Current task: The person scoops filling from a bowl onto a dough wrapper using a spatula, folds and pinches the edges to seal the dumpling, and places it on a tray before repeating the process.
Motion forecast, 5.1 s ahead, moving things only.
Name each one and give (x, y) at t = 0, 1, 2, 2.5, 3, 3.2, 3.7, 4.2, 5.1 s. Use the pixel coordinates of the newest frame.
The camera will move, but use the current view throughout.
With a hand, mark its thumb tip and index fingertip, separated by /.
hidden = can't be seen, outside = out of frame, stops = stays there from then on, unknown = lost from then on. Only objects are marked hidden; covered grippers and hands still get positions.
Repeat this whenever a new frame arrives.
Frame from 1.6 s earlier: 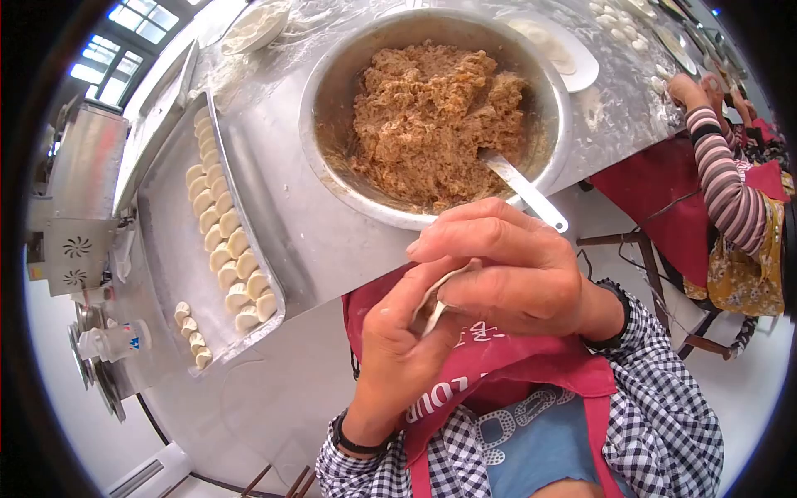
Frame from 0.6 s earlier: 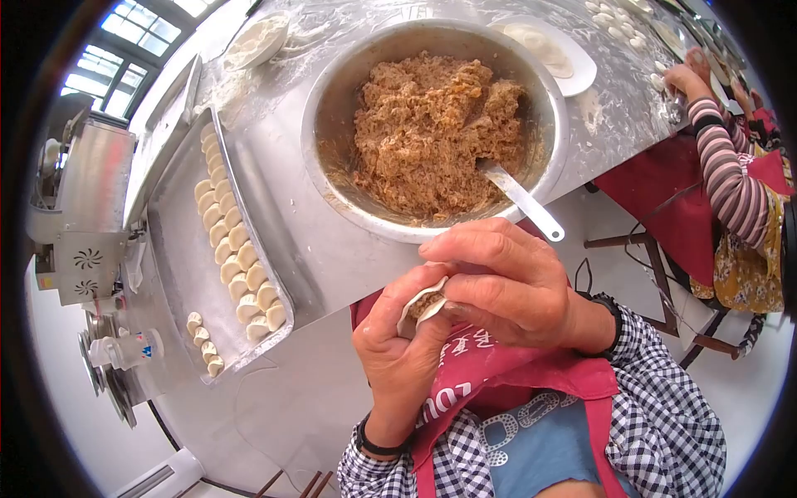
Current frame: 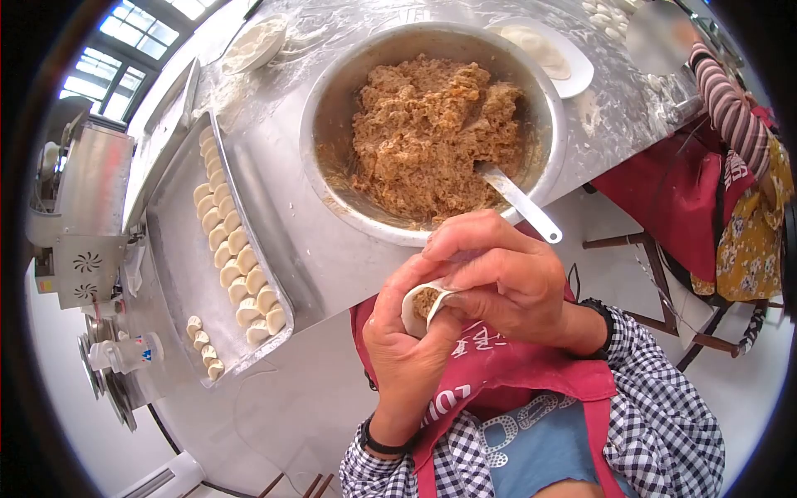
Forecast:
filled dumpling wrapper: (425, 306) (440, 291) (434, 304) (443, 300) (436, 294) (429, 292) (437, 303) (432, 292) (440, 292)
left hand: (454, 297)/(425, 253) (459, 288)/(446, 259) (451, 302)/(444, 280) (459, 297)/(435, 264) (457, 297)/(430, 260) (457, 293)/(429, 256) (459, 305)/(438, 259) (454, 296)/(430, 253) (451, 300)/(435, 257)
right hand: (443, 297)/(453, 280) (464, 297)/(472, 277) (465, 304)/(474, 289) (468, 298)/(479, 281) (451, 294)/(461, 270) (447, 289)/(456, 272) (450, 302)/(459, 280) (447, 288)/(454, 277) (448, 296)/(452, 277)

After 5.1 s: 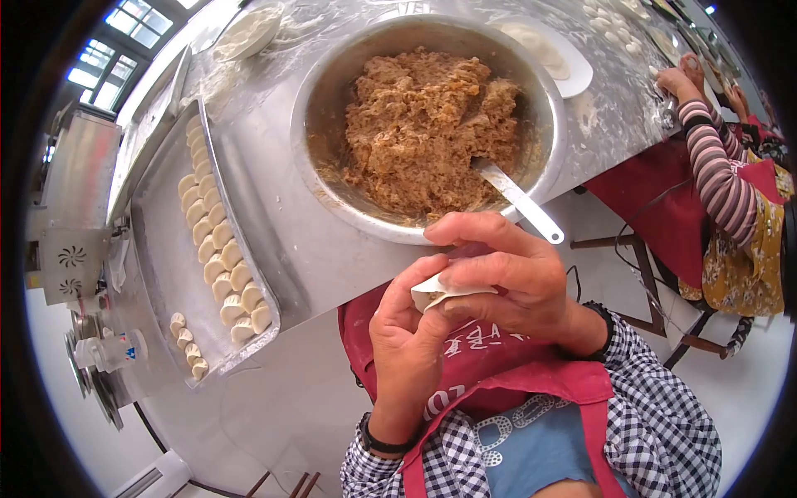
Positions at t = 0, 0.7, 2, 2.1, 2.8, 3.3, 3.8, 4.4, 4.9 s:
filled dumpling wrapper: (440, 293) (439, 304) (439, 291) (438, 292) (440, 305) (458, 295) (458, 300) (464, 301) (473, 307)
flat metal spatula: (514, 194) (514, 194) (514, 194) (514, 194) (514, 194) (514, 194) (513, 187) (568, 215) (556, 234)
left hand: (450, 301)/(433, 256) (462, 305)/(428, 255) (442, 303)/(433, 256) (443, 298)/(432, 254) (451, 304)/(419, 250) (441, 299)/(447, 254) (442, 299)/(450, 256) (452, 295)/(450, 261) (466, 295)/(463, 259)
right hand: (448, 297)/(454, 277) (451, 298)/(455, 282) (444, 303)/(450, 280) (444, 301)/(451, 279) (456, 301)/(447, 283) (507, 321)/(518, 279) (528, 212)/(529, 199) (623, 187)/(611, 172) (606, 213)/(594, 192)

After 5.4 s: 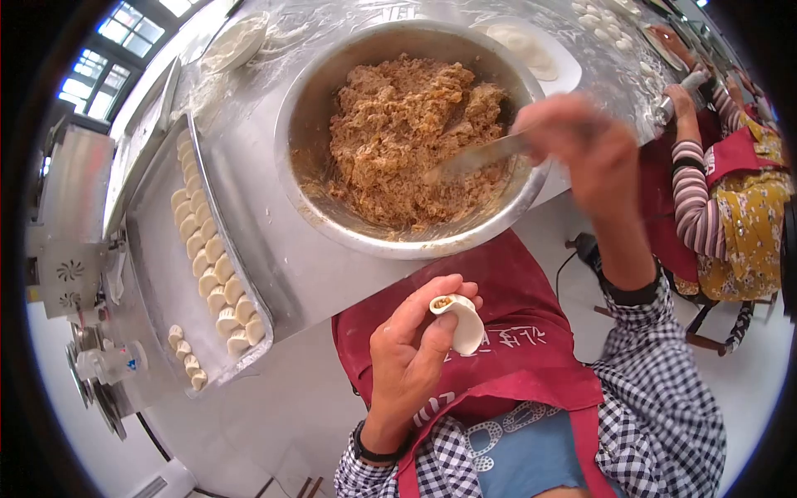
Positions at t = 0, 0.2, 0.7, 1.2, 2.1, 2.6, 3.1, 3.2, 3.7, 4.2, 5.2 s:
filled dumpling wrapper: (462, 321) (454, 318) (461, 323) (461, 327) (452, 329) (449, 324) (440, 303) (435, 303) (438, 313) (430, 314) (440, 318)
flat metal spatula: (511, 147) (561, 142) (532, 228) (525, 240) (503, 326) (540, 219) (519, 202) stops
left hand: (451, 312)/(455, 277) (443, 310)/(446, 274) (453, 311)/(452, 275) (455, 311)/(456, 276) (442, 311)/(448, 277) (439, 313)/(445, 276) (427, 301)/(431, 268) (424, 303)/(427, 267) (378, 333)/(423, 269) (386, 316)/(438, 267) (383, 299)/(439, 272)
right hand: (563, 114)/(569, 97) (591, 125)/(580, 112) (583, 188)/(567, 181) (579, 204)/(562, 190) (566, 354)/(568, 338) (555, 237)/(564, 225) (521, 224)/(522, 198) (538, 242)/(547, 200) (427, 321)/(431, 292) (434, 327)/(440, 309) (430, 334)/(422, 311)

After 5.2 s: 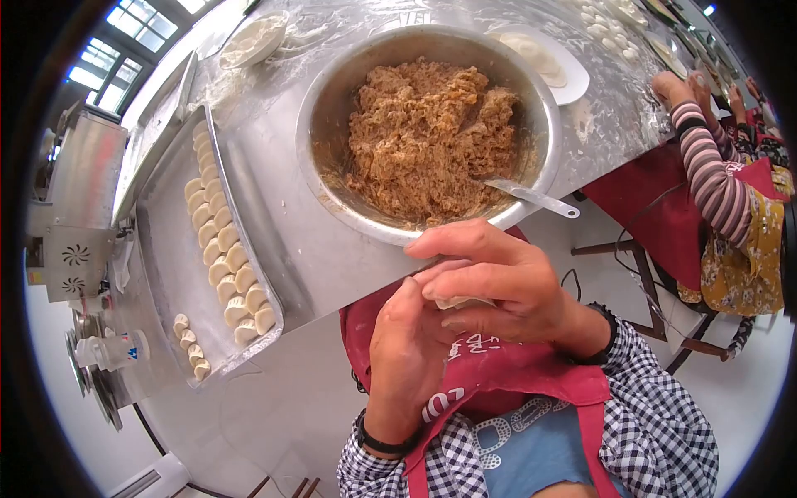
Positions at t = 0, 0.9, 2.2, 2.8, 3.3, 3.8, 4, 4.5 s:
left hand: (401, 282)/(454, 259) (395, 281)/(463, 257) (400, 287)/(468, 266) (399, 287)/(460, 264) (425, 287)/(454, 254) (425, 286)/(454, 254) (424, 288)/(452, 257) (417, 282)/(445, 249)
right hand: (445, 317)/(440, 291) (449, 319)/(451, 294) (452, 328)/(444, 302) (447, 317)/(445, 294) (455, 325)/(450, 292) (453, 302)/(452, 283) (454, 305)/(453, 289) (453, 312)/(452, 293)

